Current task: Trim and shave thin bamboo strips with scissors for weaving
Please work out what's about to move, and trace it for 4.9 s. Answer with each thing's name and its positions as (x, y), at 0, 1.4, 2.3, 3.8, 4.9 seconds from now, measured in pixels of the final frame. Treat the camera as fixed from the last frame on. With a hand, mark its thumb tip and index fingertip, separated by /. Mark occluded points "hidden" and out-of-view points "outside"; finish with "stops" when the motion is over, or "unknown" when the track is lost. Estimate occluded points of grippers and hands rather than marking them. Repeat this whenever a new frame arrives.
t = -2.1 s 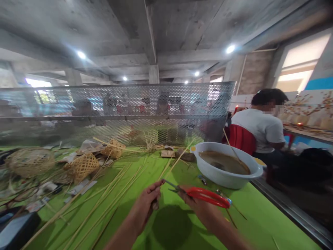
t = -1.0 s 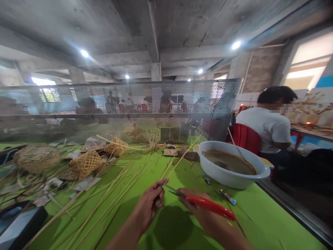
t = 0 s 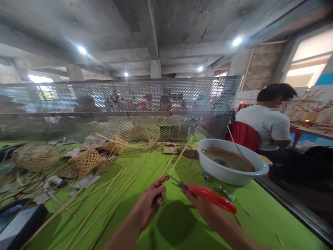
scissors with red and yellow handles: hidden (205, 189) (202, 195) (211, 185) (202, 200)

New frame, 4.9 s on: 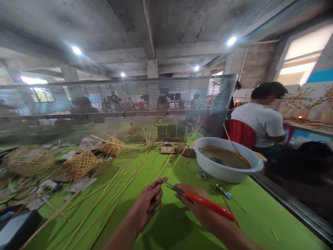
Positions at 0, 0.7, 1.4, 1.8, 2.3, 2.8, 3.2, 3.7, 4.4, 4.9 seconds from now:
scissors with red and yellow handles: (198, 199) (198, 198) (205, 189) (209, 184) (199, 194) (203, 188) (199, 196) (203, 193) (200, 199) (209, 187)

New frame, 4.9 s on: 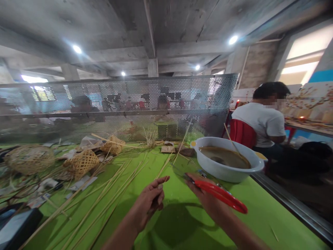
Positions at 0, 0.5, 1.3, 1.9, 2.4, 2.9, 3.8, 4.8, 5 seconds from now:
scissors with red and yellow handles: (209, 187) (204, 191) (206, 188) (204, 197) (199, 192) (203, 198) (216, 203) stops
thin split bamboo strip: (172, 168) (171, 170) (157, 166) (118, 157) (102, 168) (142, 168) (259, 170) (237, 194) (211, 198)
thin bamboo strip: (161, 172) (161, 172) (161, 172) (161, 172) (161, 172) (161, 172) (161, 172) (133, 200) (144, 209)
left hand: (163, 187)/(168, 179) (163, 186)/(167, 178) (157, 179)/(157, 177) (151, 170)/(151, 169) (144, 172)/(143, 171) (145, 183)/(147, 191) outside (134, 205)/(135, 208) (148, 219)/(149, 218)
right hand: (188, 183)/(183, 185) (187, 184)/(185, 191) (187, 182)/(184, 186) (185, 186)/(180, 182) (195, 184)/(189, 184) (207, 191)/(196, 175) (253, 170)/(246, 175) (236, 191)/(226, 194) (209, 201)/(200, 204)

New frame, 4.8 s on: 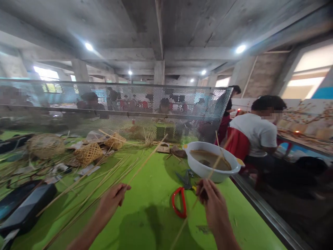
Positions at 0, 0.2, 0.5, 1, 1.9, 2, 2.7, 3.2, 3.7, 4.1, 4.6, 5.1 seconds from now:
thin split bamboo strip: (204, 185) (185, 185) (176, 183) (176, 185) (178, 189) (177, 190) (173, 193) (175, 195) (174, 201) (170, 208) (170, 209) (170, 204)
thin bamboo strip: (129, 183) (137, 190) (157, 203) (153, 204) (152, 203) (152, 204) (149, 207) (146, 214) (147, 219) (143, 219) (141, 220) (147, 209)
left hand: (129, 187)/(130, 190) (138, 195)/(140, 197) (154, 216)/(153, 221) (150, 219)/(150, 229) (150, 218)/(146, 225) (150, 218)/(147, 225) (154, 215)/(152, 228) (152, 215)/(156, 224) (154, 225)/(159, 226) (155, 217)/(156, 221) (153, 213)/(156, 216) (154, 213)/(157, 211)
right hand: (204, 182)/(198, 185) (182, 187)/(178, 189) (171, 181)/(169, 184) (172, 181)/(171, 186) (167, 185)/(169, 188) (167, 185)/(168, 188) (163, 188)/(165, 193) (165, 188)/(168, 193) (166, 188)/(168, 192) (159, 193)/(161, 196) stops

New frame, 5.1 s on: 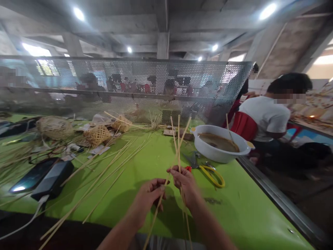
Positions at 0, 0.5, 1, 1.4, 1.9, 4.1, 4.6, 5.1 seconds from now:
thin split bamboo strip: (181, 179) (184, 174) (185, 170) (181, 168) (158, 170) (220, 137) (214, 136) hidden
thin bamboo strip: (166, 183) (165, 176) (168, 181) (166, 180) (140, 177) hidden hidden hidden
left hand: (166, 186)/(168, 185) (161, 187)/(162, 181) (164, 192)/(165, 185) (164, 191)/(165, 187) (138, 186)/(141, 178) unknown
right hand: (170, 171)/(170, 172) (179, 164)/(173, 164) (176, 164)/(177, 165) (171, 167)/(173, 169) (152, 160)/(148, 163) (231, 136)/(232, 133) (221, 138)/(222, 136) unknown

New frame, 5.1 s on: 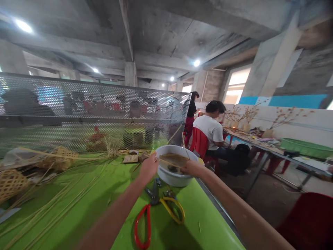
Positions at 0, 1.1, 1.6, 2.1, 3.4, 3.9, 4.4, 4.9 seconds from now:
scissors with red and yellow handles: (155, 206) (155, 206) (155, 206) (155, 206) (144, 192) (147, 200) (152, 198) (148, 204)
thin bamboo strip: hidden (166, 153) (150, 156) (124, 201) (105, 209) (110, 210) (111, 209) (107, 210)

